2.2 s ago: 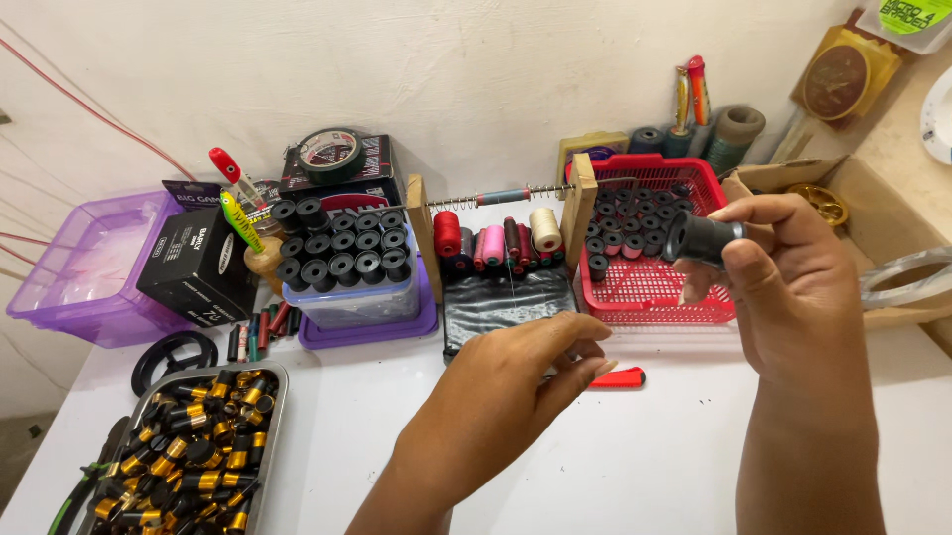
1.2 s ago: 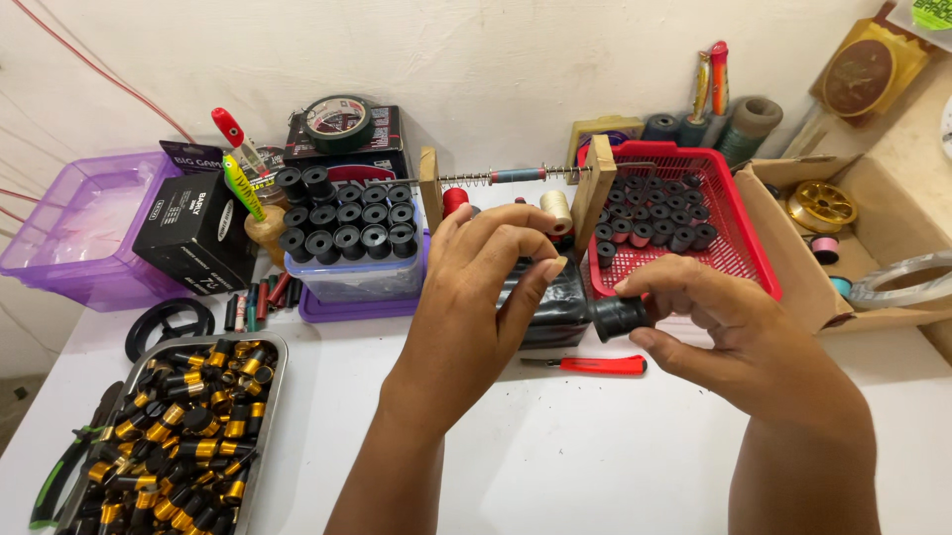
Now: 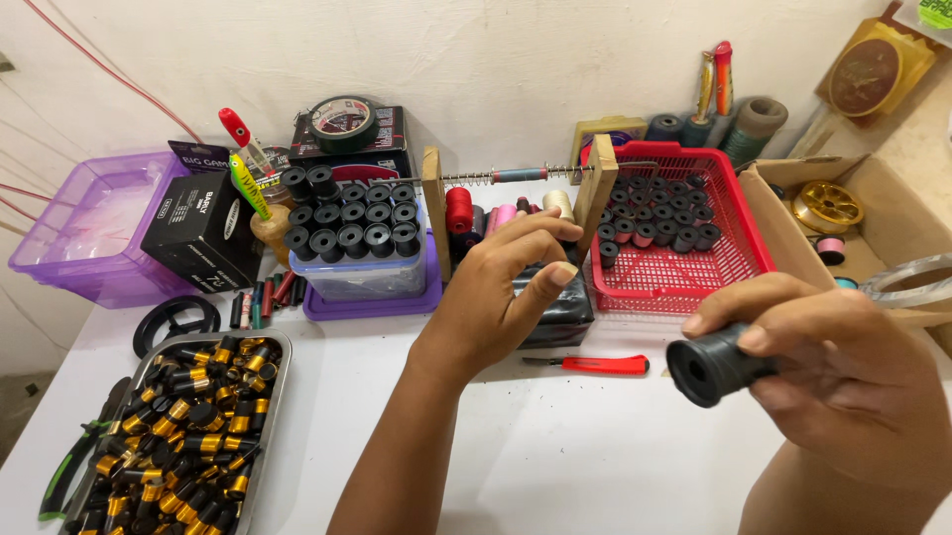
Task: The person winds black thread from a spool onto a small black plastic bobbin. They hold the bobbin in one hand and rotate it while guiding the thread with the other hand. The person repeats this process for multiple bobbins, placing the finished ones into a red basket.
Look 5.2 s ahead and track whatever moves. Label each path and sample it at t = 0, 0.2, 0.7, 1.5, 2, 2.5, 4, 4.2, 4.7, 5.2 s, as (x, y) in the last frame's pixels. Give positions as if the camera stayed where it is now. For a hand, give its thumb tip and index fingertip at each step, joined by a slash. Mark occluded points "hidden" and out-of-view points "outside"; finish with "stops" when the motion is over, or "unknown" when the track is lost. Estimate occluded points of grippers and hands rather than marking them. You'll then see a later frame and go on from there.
black plastic bobbin: (720, 366) (786, 320) (730, 212) (579, 327) (588, 335) (606, 345) (748, 209) (718, 210) (606, 296) (600, 318)
left hand: (569, 265)/(564, 280) (602, 302)/(596, 304) (624, 406)/(607, 379) (509, 254)/(507, 254) (514, 231)/(511, 236) (528, 236)/(524, 240) (608, 342)/(601, 337) (601, 350)/(591, 352) (542, 283)/(542, 284) (525, 248)/(525, 255)
right hand: (771, 386)/(759, 341) (836, 345)/(815, 290) (764, 213)/(764, 197) (592, 346)/(583, 318) (604, 363)/(588, 322) (621, 376)/(614, 330) (778, 225)/(782, 194) (739, 222)/(746, 195) (622, 315)/(612, 281) (615, 346)/(601, 308)

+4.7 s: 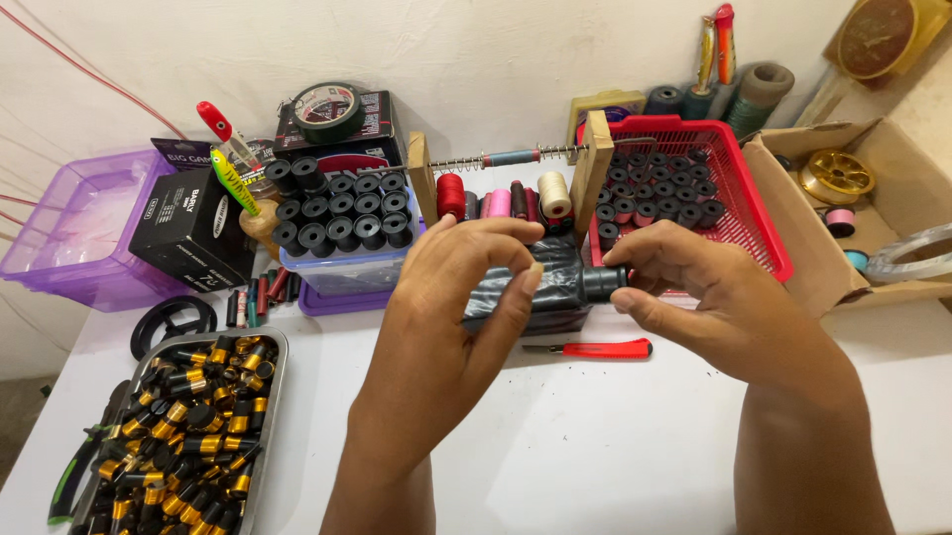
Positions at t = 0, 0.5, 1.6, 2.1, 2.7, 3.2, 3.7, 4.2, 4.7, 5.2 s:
black plastic bobbin: (602, 284) (596, 308) (629, 361) (736, 358) (708, 206) (639, 229) (598, 277) (585, 311) (586, 322) (621, 350)
left hand: (530, 278)/(530, 279) (512, 240)/(512, 247) (542, 253)/(534, 256) (562, 271)/(561, 281) (625, 393)/(617, 333) (578, 341)/(567, 339) (507, 281)/(507, 281) (493, 239)/(494, 244) (493, 221)/(494, 236) (494, 213)/(495, 230)
right hand: (619, 304)/(609, 268) (613, 336)/(597, 298) (655, 377)/(634, 350) (796, 374)/(769, 320) (750, 210)/(738, 182) (662, 238)/(654, 212) (617, 291)/(608, 261) (602, 334)/(586, 299) (610, 346)/(591, 325) (646, 372)/(625, 340)

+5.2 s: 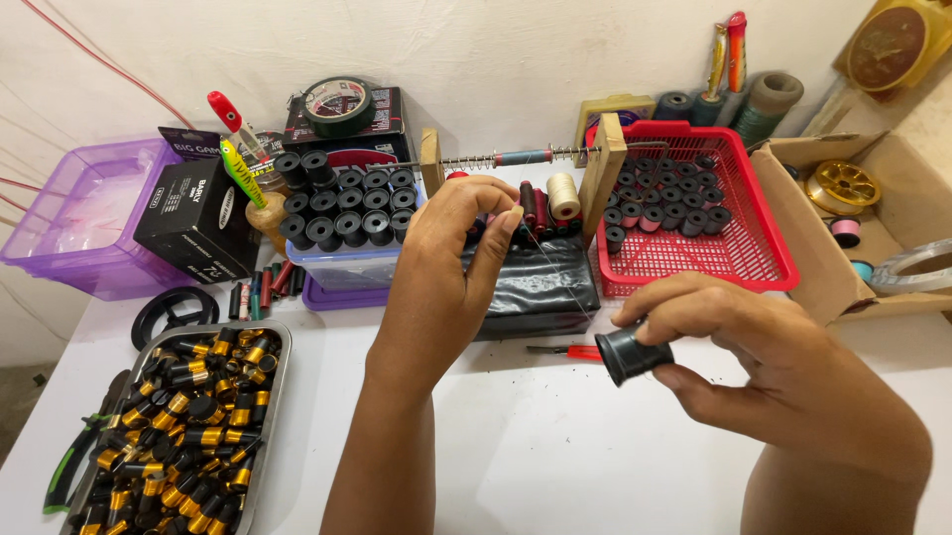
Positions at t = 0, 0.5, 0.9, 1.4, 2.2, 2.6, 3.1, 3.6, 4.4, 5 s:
black plastic bobbin: (634, 352) (811, 387) (805, 255) (715, 218) (601, 290) (591, 307) (599, 332) (688, 409) (866, 194) (723, 190)
left hand: (511, 211)/(510, 228) (574, 262)/(574, 272) (614, 376)/(607, 309) (602, 399)/(596, 398) (505, 268)/(514, 263) (492, 229)/(498, 230) (493, 213)/(498, 219) (514, 216)/(517, 228) (577, 309)/(577, 322) (587, 372)/(584, 366)
right hand: (658, 374)/(638, 342) (885, 410)/(861, 350) (871, 280)/(858, 228) (749, 228)/(749, 197) (611, 317)/(598, 286) (615, 329)/(596, 316) (623, 356)/(600, 328) (729, 420)/(700, 376) (947, 219)/(906, 171) (761, 193)/(753, 182)

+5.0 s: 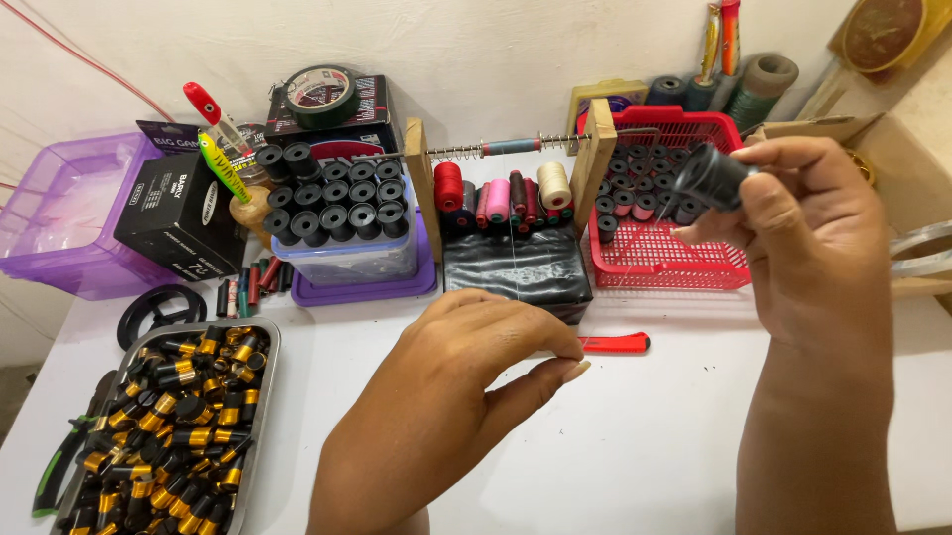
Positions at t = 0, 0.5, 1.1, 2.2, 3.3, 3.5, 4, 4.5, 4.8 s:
black plastic bobbin: (716, 178) (596, 267) (587, 307) (760, 367) (671, 208) (627, 231) (592, 265) (587, 294) (608, 329)
left hand: (576, 369)/(574, 362) (487, 266)/(486, 270) (484, 213)/(484, 222) (549, 240)/(559, 238) (594, 349)/(588, 348) (574, 327)/(572, 322) (514, 274)/(514, 274) (503, 239)/(504, 238) (511, 239)/(512, 238)
right hand: (754, 180)/(746, 169) (616, 278)/(603, 252) (609, 328)/(585, 301) (830, 369)/(787, 325) (693, 210)/(690, 191) (645, 241)/(641, 217) (607, 285)/(594, 253) (601, 316)/(587, 278) (633, 353)/(608, 317)

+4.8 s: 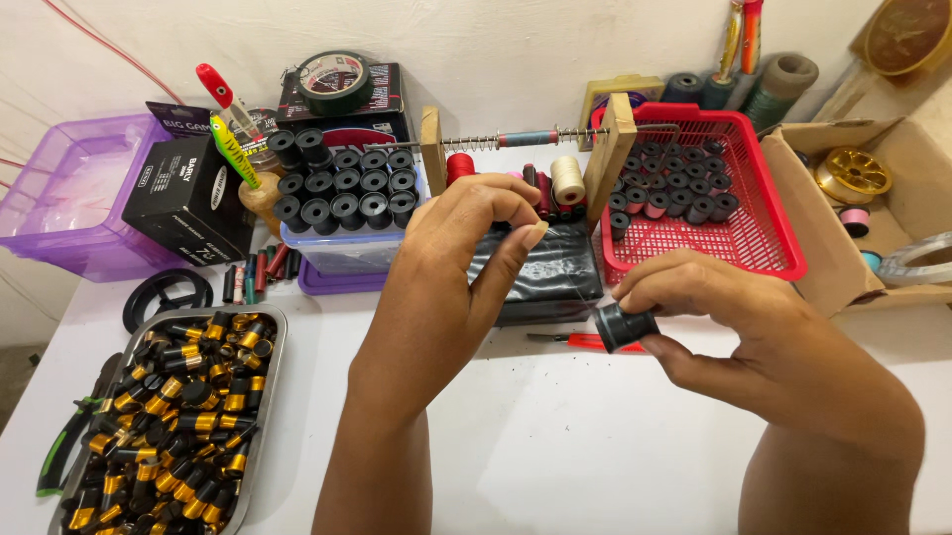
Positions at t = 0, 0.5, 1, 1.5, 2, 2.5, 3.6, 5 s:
black plastic bobbin: (625, 325) (683, 403) (781, 398) (866, 197) (778, 184) (678, 239) (627, 331) (747, 210)
left hand: (533, 230)/(533, 230) (560, 247)/(535, 279) (607, 276)/(596, 291) (638, 348)/(612, 308) (627, 372)/(629, 351) (564, 315)/(562, 318) (521, 235)/(525, 236) (615, 343)/(602, 342)
right hand: (649, 351)/(626, 313) (713, 413)/(690, 381) (849, 422)/(811, 361) (947, 224)/(898, 175) (827, 187)/(823, 169) (697, 252)/(696, 222) (649, 360)/(626, 327) (788, 227)/(793, 194)

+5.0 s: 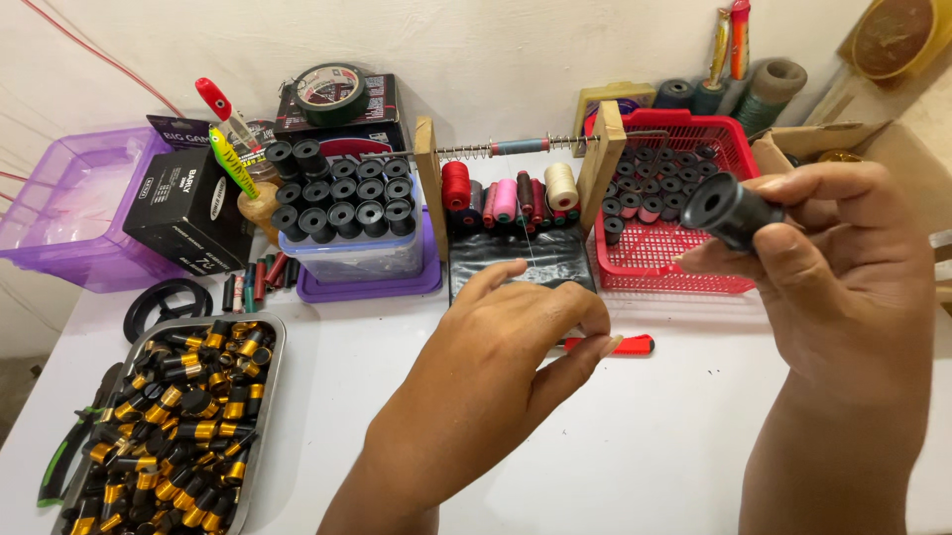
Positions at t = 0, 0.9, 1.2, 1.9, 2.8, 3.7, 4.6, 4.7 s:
black plastic bobbin: (732, 213) (616, 322) (653, 356) (804, 251) (671, 225) (601, 293) (648, 366) (697, 398)
left hand: (604, 344)/(592, 344) (561, 271)/(552, 272) (578, 282)/(564, 280) (614, 343)/(601, 277) (589, 344)/(579, 346) (530, 263)/(530, 259) (557, 255)/(540, 260) (570, 272)/(545, 273)
right hand: (771, 228)/(776, 196) (641, 350)/(629, 316) (686, 383)/(665, 341) (885, 280)/(858, 224) (693, 242)/(698, 213) (620, 315)/(601, 288) (683, 391)/(666, 350) (741, 417)/(716, 367)

